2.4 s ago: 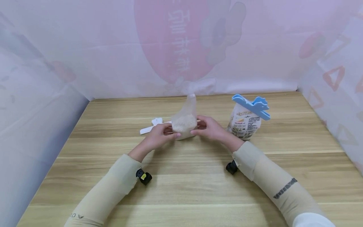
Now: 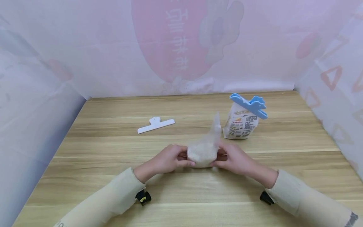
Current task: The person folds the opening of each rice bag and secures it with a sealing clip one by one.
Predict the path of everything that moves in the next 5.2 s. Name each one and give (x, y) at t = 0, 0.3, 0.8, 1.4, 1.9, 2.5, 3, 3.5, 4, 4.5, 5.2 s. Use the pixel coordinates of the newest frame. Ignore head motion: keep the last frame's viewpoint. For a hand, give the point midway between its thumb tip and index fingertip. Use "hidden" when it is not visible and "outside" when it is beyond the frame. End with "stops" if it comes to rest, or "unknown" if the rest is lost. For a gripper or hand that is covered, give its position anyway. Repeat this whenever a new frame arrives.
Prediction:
left hand: (191, 162) (190, 162) (191, 160) (190, 144) (198, 144) (196, 144) (195, 143) (194, 144) (190, 146) (188, 148) (190, 149)
right hand: (205, 157) (205, 159) (205, 160) (204, 136) (204, 137) (206, 139) (203, 141) (205, 137) (207, 133) stops

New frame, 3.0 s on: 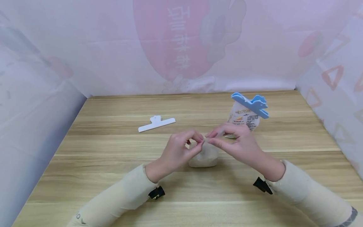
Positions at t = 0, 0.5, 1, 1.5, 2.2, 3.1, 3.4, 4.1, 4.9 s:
left hand: (196, 142) (195, 143) (191, 145) (189, 147) (191, 148) (204, 142) stops
right hand: (205, 140) (206, 136) (208, 133) (209, 133) (210, 135) (211, 137) (210, 137) (208, 141) (206, 143)

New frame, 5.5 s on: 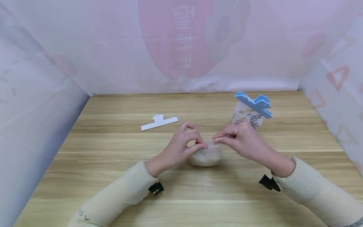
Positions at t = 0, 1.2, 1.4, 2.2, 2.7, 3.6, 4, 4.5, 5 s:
left hand: (200, 148) (195, 147) (195, 147) (197, 149) (196, 149) (197, 150) (196, 149) (196, 148) (170, 128)
right hand: (210, 141) (208, 138) (205, 140) (202, 145) (208, 142) (215, 144) (209, 144) stops

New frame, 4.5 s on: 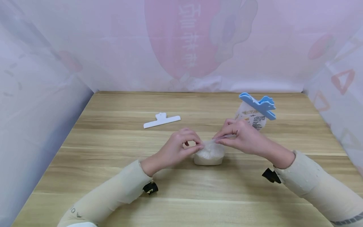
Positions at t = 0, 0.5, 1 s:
left hand: (198, 147) (173, 127) (152, 114)

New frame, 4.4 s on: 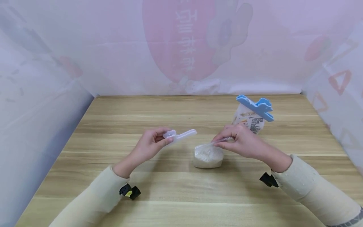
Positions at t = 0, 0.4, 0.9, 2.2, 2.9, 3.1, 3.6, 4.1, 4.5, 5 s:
white sealing clip: (175, 137) (180, 143) (182, 147) (189, 149) (189, 148) (189, 148) (191, 147) (200, 143) (206, 142) (207, 141)
left hand: (169, 137) (174, 143) (177, 147) (183, 150) (183, 148) (183, 148) (185, 147) (193, 144) (198, 143) (199, 142)
right hand: (209, 145) (209, 145) (209, 144) (208, 144) (220, 142) (219, 142) (219, 142) stops

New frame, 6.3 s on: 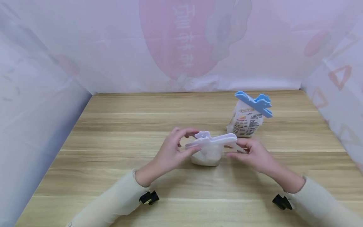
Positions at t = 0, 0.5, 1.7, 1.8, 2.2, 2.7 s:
clear plastic bag of rice: (206, 154) (206, 154) (196, 142) (195, 141) (191, 134) (188, 128)
white sealing clip: (209, 140) (209, 140) (197, 126) (196, 125) (192, 118) (188, 111)
left hand: (195, 141) (184, 153) (180, 144) (180, 143) (176, 136) (173, 129)
right hand: (221, 149) (216, 157) (204, 143) (203, 141) (198, 134) (194, 128)

